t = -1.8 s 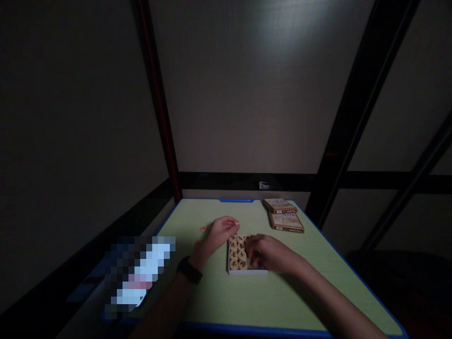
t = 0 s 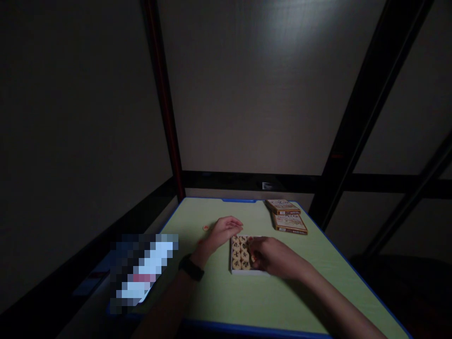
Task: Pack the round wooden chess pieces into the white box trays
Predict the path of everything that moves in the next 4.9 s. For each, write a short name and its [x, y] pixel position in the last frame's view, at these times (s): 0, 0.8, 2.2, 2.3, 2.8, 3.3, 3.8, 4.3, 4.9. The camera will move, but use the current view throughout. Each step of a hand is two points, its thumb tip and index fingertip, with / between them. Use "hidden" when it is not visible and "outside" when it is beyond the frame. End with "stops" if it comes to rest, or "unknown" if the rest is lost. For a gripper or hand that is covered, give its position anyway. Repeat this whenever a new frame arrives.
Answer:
round wooden chess piece: hidden hidden hidden hidden hidden [205, 246] hidden hidden [240, 237]
left hand: [245, 229]/[242, 226] [245, 232]/[243, 228] [243, 235]/[244, 236] [243, 235]/[244, 236] [243, 235]/[243, 235] [207, 226]/[207, 226] [205, 247]/[207, 244] [203, 236]/[206, 241] [239, 242]/[238, 232]
right hand: [261, 262]/[257, 264] [259, 256]/[255, 256] [255, 253]/[249, 251] [254, 254]/[249, 253] [256, 255]/[246, 253] [264, 243]/[253, 240] [261, 241]/[254, 242] [260, 240]/[254, 241] [248, 242]/[237, 232]

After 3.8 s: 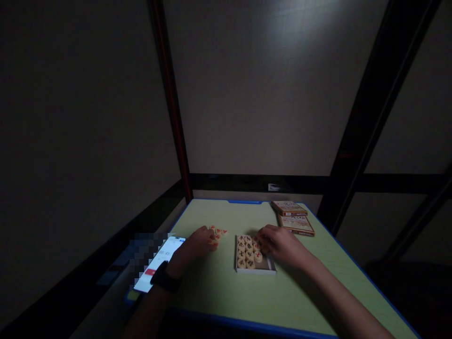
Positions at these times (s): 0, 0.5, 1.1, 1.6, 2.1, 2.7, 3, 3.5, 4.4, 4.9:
round wooden chess piece: hidden hidden [245, 237] [258, 232] hidden hidden hidden hidden hidden hidden
round wooden chess piece: [225, 232] [225, 232] hidden hidden [225, 232] [228, 229] [230, 224] [238, 228] [267, 257] hidden
left hand: [212, 246]/[213, 244] [210, 236]/[213, 241] [244, 242]/[244, 233] [235, 225]/[236, 226] [223, 236]/[227, 233] [228, 229]/[229, 230] [229, 226]/[233, 224] [242, 234]/[241, 223] [220, 223]/[217, 227] [220, 224]/[218, 228]
right hand: [266, 241]/[259, 242] [265, 241]/[259, 242] [253, 242]/[242, 232] [258, 232]/[254, 236] [269, 252]/[265, 257] [273, 261]/[265, 258] [270, 255]/[264, 255] [252, 242]/[246, 235] [267, 260]/[261, 260] [274, 260]/[263, 256]

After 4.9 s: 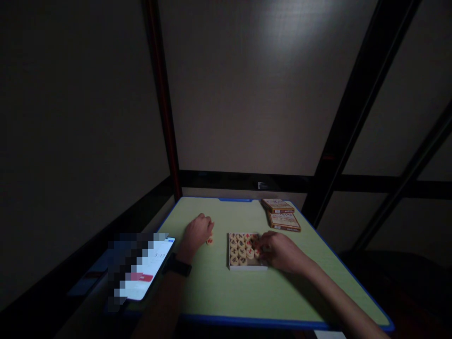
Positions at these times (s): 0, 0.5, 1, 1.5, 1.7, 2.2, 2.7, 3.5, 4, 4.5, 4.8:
round wooden chess piece: hidden hidden hidden hidden hidden [220, 220] [230, 225] [250, 236] [247, 242] [252, 251] [261, 259]
left hand: [211, 222]/[209, 227] [205, 223]/[211, 222] [202, 226]/[207, 225] [213, 229]/[213, 227] [214, 229]/[212, 228] [221, 224]/[223, 216] [250, 246]/[245, 232] [248, 246]/[244, 231] [249, 252]/[247, 233] [249, 250]/[247, 233] [240, 223]/[235, 221]
right hand: [265, 256]/[254, 253] [266, 254]/[258, 255] [256, 240]/[253, 245] [256, 237]/[254, 243] [255, 238]/[252, 243] [254, 237]/[251, 240] [248, 244]/[240, 233] [252, 238]/[249, 237] [247, 247]/[246, 243] [252, 255]/[242, 250] [265, 264]/[250, 256]

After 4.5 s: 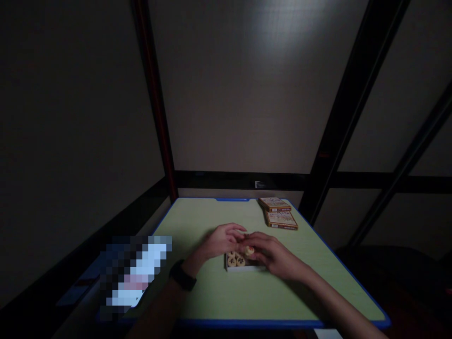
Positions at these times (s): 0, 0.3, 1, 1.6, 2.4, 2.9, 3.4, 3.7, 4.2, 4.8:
round wooden chess piece: [249, 251] [259, 258] [260, 258] [254, 259] [257, 260] stops
round wooden chess piece: hidden hidden hidden hidden hidden hidden [203, 246] [203, 238] [230, 214] [226, 221]
round wooden chess piece: hidden hidden hidden hidden hidden hidden [207, 236] [219, 240] [249, 248] [247, 257]
left hand: [246, 250]/[244, 233] [236, 223]/[232, 221] [236, 223]/[232, 221] [236, 225]/[233, 222] [235, 226]/[233, 223] [208, 237]/[204, 237] [198, 245]/[199, 247] [202, 238]/[202, 240] [231, 215]/[231, 215] [227, 223]/[228, 221]
right hand: [249, 256]/[239, 250] [263, 264]/[247, 256] [265, 267]/[255, 264] [258, 272]/[252, 265] [262, 276]/[250, 271] [242, 243]/[232, 242] [210, 237]/[205, 241] [217, 230]/[210, 231] [247, 253]/[245, 250] [244, 264]/[248, 259]

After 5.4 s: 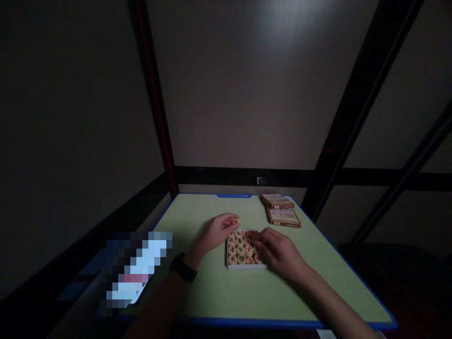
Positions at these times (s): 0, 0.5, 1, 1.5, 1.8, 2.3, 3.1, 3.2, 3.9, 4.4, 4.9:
printed chess box lid: [278, 201] [278, 201] [278, 201] [278, 201] [278, 201] [278, 201] [274, 198] [272, 196] [245, 235] [244, 247] [247, 249]
round wooden chess piece: [235, 222] [242, 233] [242, 242] [247, 252] [250, 251] [250, 254] [250, 258] [250, 258] hidden hidden hidden
left hand: [238, 225]/[239, 221] [246, 243]/[246, 233] [246, 248]/[244, 240] [250, 257]/[242, 242] [248, 241]/[240, 233] [240, 236]/[236, 229] [235, 225]/[233, 236] [233, 222]/[232, 234] [232, 220]/[231, 232] [234, 224]/[235, 233] [247, 243]/[246, 229]
right hand: [256, 243]/[254, 245] [254, 260]/[252, 266] [255, 261]/[253, 268] [248, 258]/[245, 252] [249, 257]/[247, 249] [248, 260]/[253, 256] [269, 202]/[272, 196] [267, 200]/[270, 195] [243, 246]/[246, 235] [247, 257]/[241, 247] [248, 251]/[247, 233]

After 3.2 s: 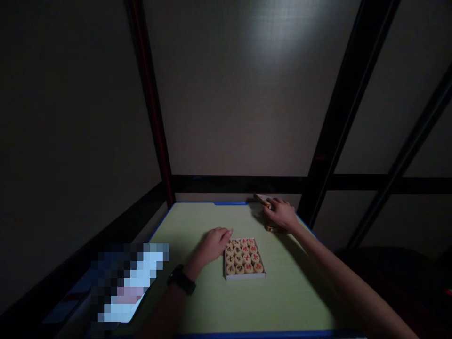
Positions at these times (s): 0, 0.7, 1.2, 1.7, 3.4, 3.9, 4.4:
printed chess box lid: [268, 202] [242, 243] [242, 257] [245, 258] [274, 214] [278, 216] [267, 219]
closed printed chess box: [275, 227] [275, 227] [275, 227] [275, 227] hidden [285, 224] [279, 223]
left hand: [231, 230]/[230, 242] [229, 228]/[228, 241] [232, 233]/[232, 241] [245, 252]/[244, 237] [264, 219]/[257, 216] unknown
right hand: [264, 207]/[266, 202] [241, 255]/[243, 243] [244, 266]/[239, 256] [246, 260]/[244, 241] unknown

